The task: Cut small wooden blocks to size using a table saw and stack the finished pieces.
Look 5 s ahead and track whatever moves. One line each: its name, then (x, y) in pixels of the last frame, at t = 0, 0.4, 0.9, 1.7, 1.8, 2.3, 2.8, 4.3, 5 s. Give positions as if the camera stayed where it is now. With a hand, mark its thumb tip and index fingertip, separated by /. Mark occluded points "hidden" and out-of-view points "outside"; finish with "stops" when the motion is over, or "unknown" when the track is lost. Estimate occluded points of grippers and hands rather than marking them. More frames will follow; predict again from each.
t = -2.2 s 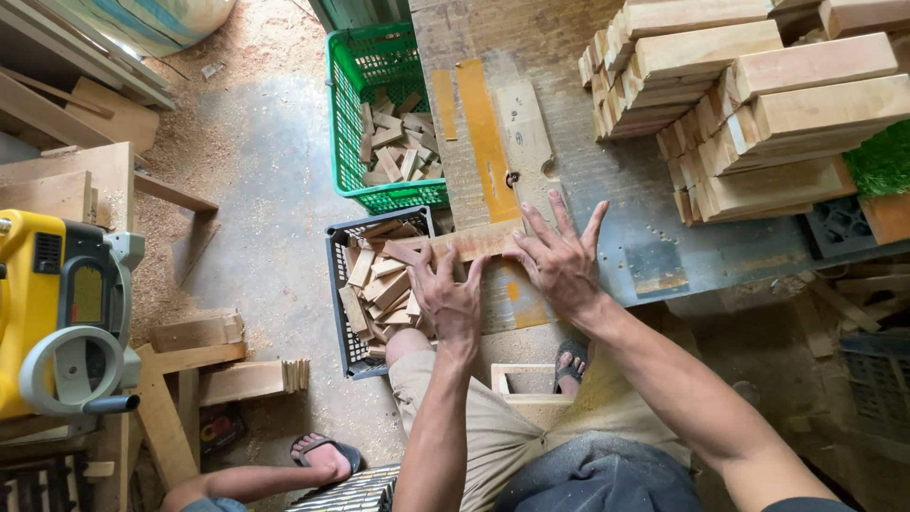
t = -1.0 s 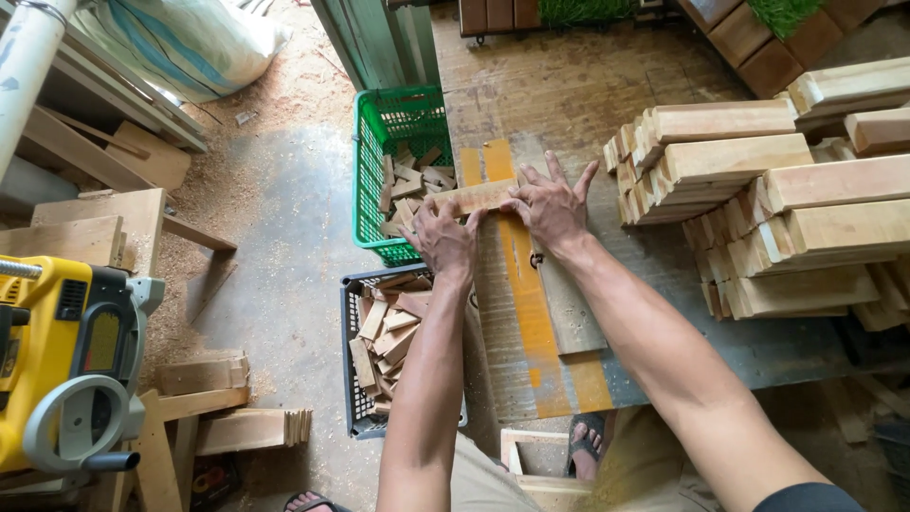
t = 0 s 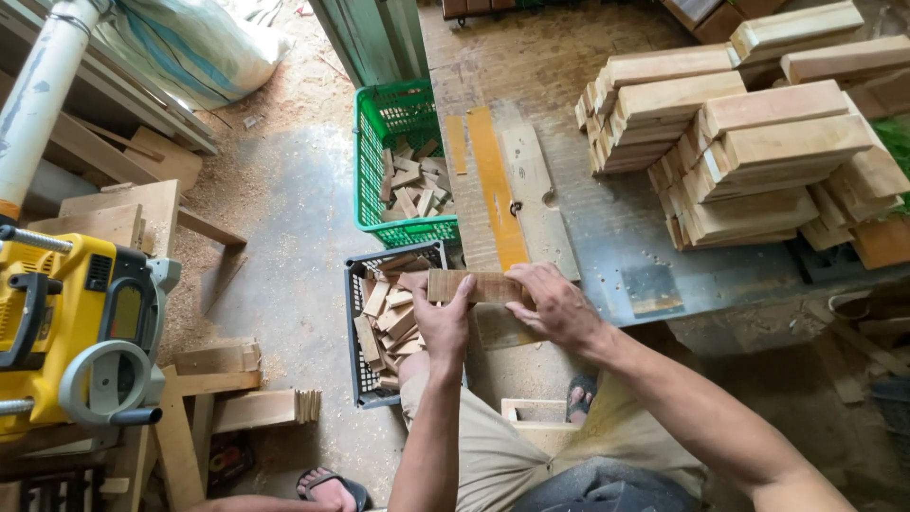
small wooden block: (475, 287) (486, 292) (478, 254) (465, 197) (464, 191) (459, 172) (487, 204) hidden hidden
small wooden block: (751, 215) (751, 215) (751, 215) (751, 215) (751, 215) (751, 215) (751, 215) (757, 279) (569, 272)
left hand: (472, 278)/(441, 277) (490, 304)/(441, 289) (483, 265)/(434, 253) (469, 205)/(422, 195) (467, 196)/(420, 187) (466, 182)/(412, 165) (476, 219)/(458, 209) (696, 312)/(653, 253) (527, 288)/(512, 266)
right hand: (508, 306)/(505, 277) (514, 299)/(515, 284) (500, 259)/(506, 249) (493, 201)/(492, 190) (492, 194)/(490, 183) (490, 175)/(486, 163) (516, 172)/(514, 152) (763, 292)/(778, 273) (600, 281)/(607, 261)

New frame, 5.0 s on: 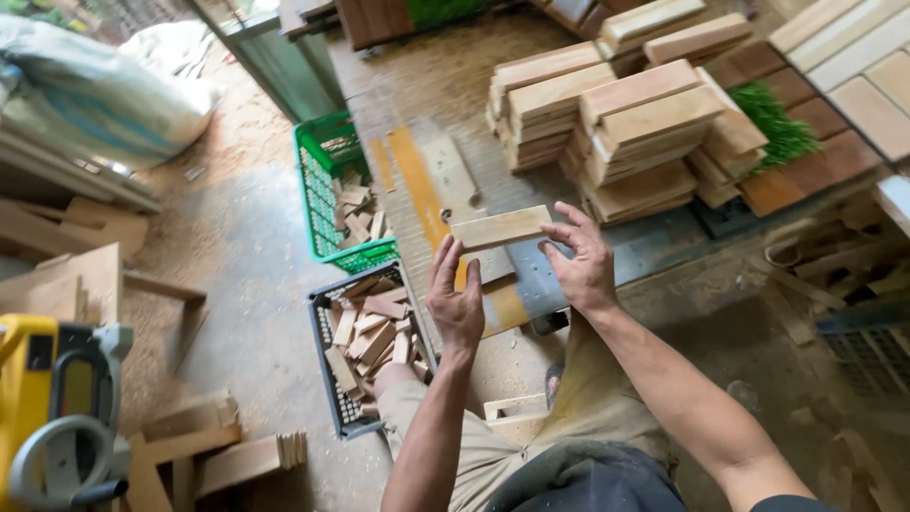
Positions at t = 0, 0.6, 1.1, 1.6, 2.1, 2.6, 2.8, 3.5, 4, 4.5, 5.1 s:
small wooden block: (500, 229) (442, 278) (436, 254) (424, 203) (416, 172) (421, 161) (419, 180) (424, 282) (436, 269) (428, 236) (419, 198)
left hand: (476, 260)/(457, 240) (404, 283)/(386, 277) (439, 265)/(400, 254) (425, 212)/(389, 203) (417, 178)/(382, 172) (417, 177)/(401, 156) (430, 198)/(405, 182) (460, 269)/(455, 284) (433, 274)/(389, 260) (438, 237)/(386, 228) (424, 200)/(375, 192)
right hand: (545, 244)/(547, 223) (466, 277)/(467, 258) (451, 255)/(465, 246) (445, 201)/(446, 193) (436, 169)/(434, 161) (441, 167)/(438, 156) (447, 171)/(440, 155) (463, 301)/(445, 258) (462, 269)/(458, 252) (445, 237)/(454, 225) (435, 198)/(436, 185)

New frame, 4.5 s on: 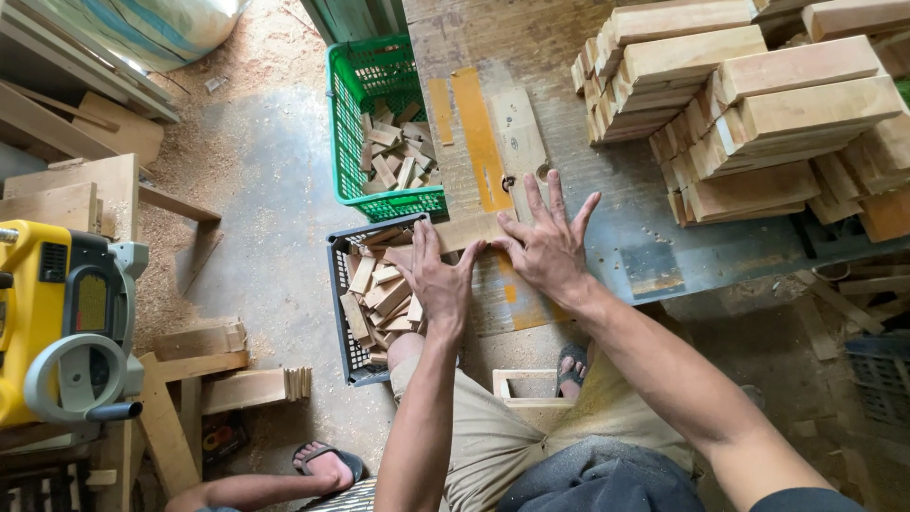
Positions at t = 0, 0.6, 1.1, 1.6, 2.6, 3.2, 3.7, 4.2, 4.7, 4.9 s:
small wooden block: (472, 230) (464, 181) (455, 142) (472, 170) (394, 168) hidden hidden hidden hidden hidden
small wooden block: (751, 189) (751, 189) (751, 189) (751, 189) (751, 189) (751, 189) (700, 241) (492, 251) (494, 277) (493, 265)
left hand: (487, 237)/(427, 217) (473, 189)/(417, 171) (467, 149)/(411, 131) (454, 192)/(428, 166) (398, 192)/(378, 194) (626, 261)/(614, 233) (653, 275)/(629, 231) (473, 273)/(439, 255) (487, 294)/(454, 275) (485, 279)/(455, 265)
right hand: (493, 237)/(503, 222) (485, 188)/(487, 171) (481, 148)/(479, 130) (506, 175)/(499, 118) (589, 299)/(586, 272) (761, 275)/(781, 251) (716, 256)/(744, 235) (519, 260)/(524, 247) (518, 285)/(527, 263) (514, 267)/(526, 252)

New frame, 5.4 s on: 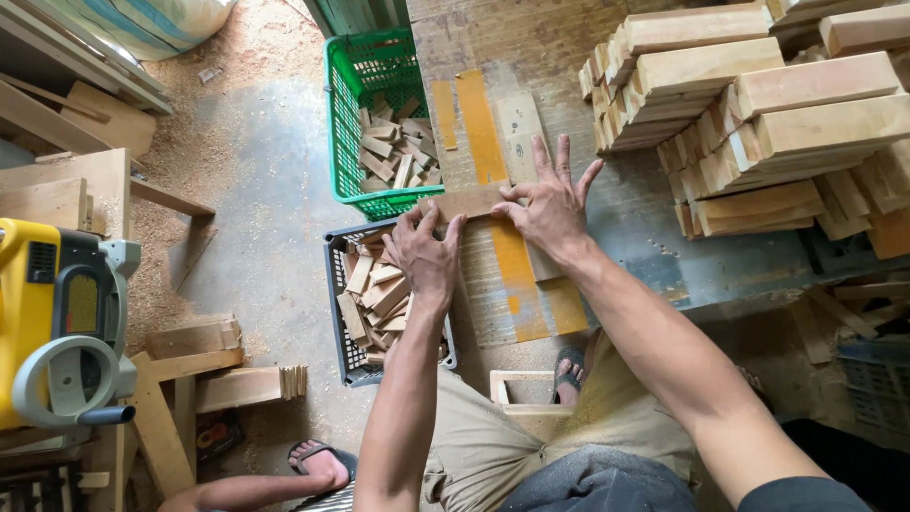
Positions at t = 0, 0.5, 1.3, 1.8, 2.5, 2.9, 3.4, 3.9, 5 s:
small wooden block: (469, 203) (466, 156) (479, 148) (489, 258) (479, 259) (466, 207) (458, 153) (459, 124) (420, 221)
left hand: (463, 219)/(436, 206) (460, 173)/(434, 162) (469, 171)/(470, 155) (469, 233)/(444, 223) (484, 261)/(425, 233) (467, 213)/(417, 190) (457, 160)/(407, 141) (459, 140)/(433, 120) (387, 218)/(425, 226)
right hand: (495, 205)/(503, 197) (494, 163)/(493, 148) (507, 154)/(506, 128) (513, 274)/(502, 237) (503, 258)/(503, 245) (489, 211)/(488, 198) (482, 165)/(478, 152) (480, 137)/(473, 121) (538, 234)/(528, 223)

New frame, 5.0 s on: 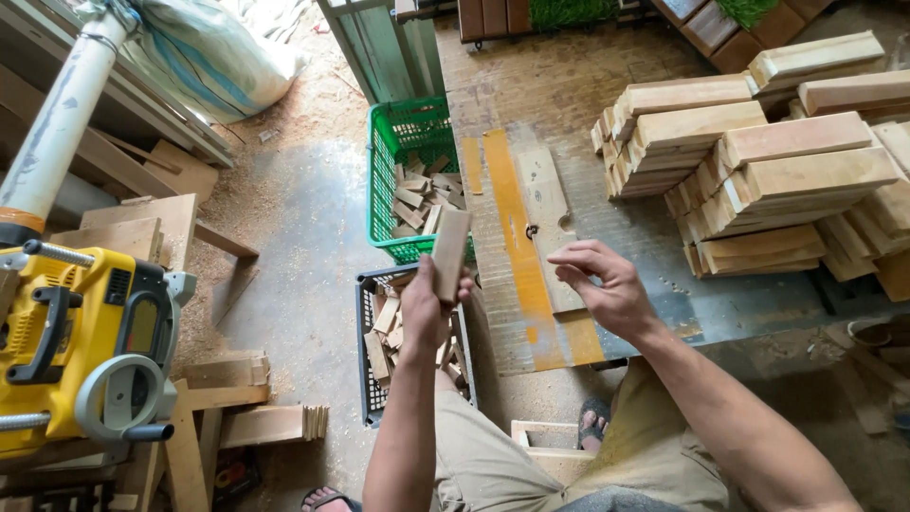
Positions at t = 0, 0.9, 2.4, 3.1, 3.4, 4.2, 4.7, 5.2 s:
small wooden block: (764, 249) (745, 275) (505, 299) (499, 237) (496, 217) (501, 185) (507, 208) (504, 295)
left hand: (420, 255)/(454, 264) (700, 312)/(668, 262) (477, 297)/(457, 292) (498, 252)/(470, 238) (497, 231)/(468, 220) (496, 198)/(491, 179) (519, 225)/(504, 220) (487, 293)/(456, 280)
right hand: (559, 271)/(550, 260) (765, 293)/(790, 268) (530, 306)/(536, 286) (516, 246)/(523, 231) (516, 228)/(519, 210) (516, 194)/(513, 177) (541, 260)/(552, 218) (524, 311)/(522, 286)

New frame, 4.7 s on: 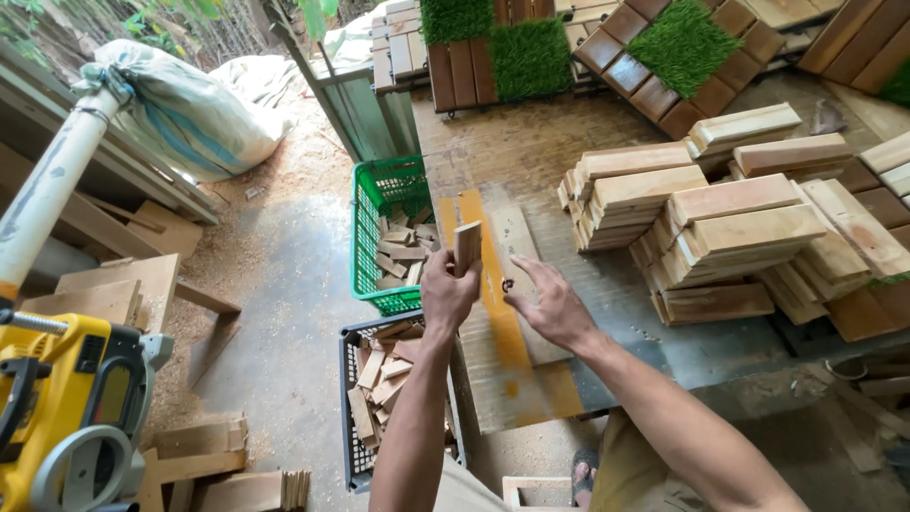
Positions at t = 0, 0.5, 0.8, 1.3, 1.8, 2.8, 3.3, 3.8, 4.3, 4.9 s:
small wooden block: (466, 250) (467, 335) (476, 327) (468, 292) (459, 249) (467, 225) (487, 326) (385, 224) hidden hidden
small wooden block: (758, 230) (758, 230) (758, 230) (758, 230) (758, 230) (758, 230) (758, 230) (758, 230) (758, 230) (752, 259)
left hand: (481, 266)/(468, 262) (454, 333)/(423, 322) (481, 337)/(439, 319) (474, 298)/(432, 286) (460, 250)/(424, 244) (468, 235)/(460, 226) (488, 323)/(494, 307) (368, 213)/(379, 229) (575, 301)/(569, 282) (724, 308)/(667, 246)
right hand: (502, 299)/(511, 259) (491, 350)/(489, 325) (494, 335)/(496, 318) (486, 296)/(488, 285) (476, 252)/(474, 243) (492, 229)/(491, 200) (502, 291)/(487, 282) (489, 271)/(484, 255) (712, 336)/(710, 323) (752, 266)/(772, 230)

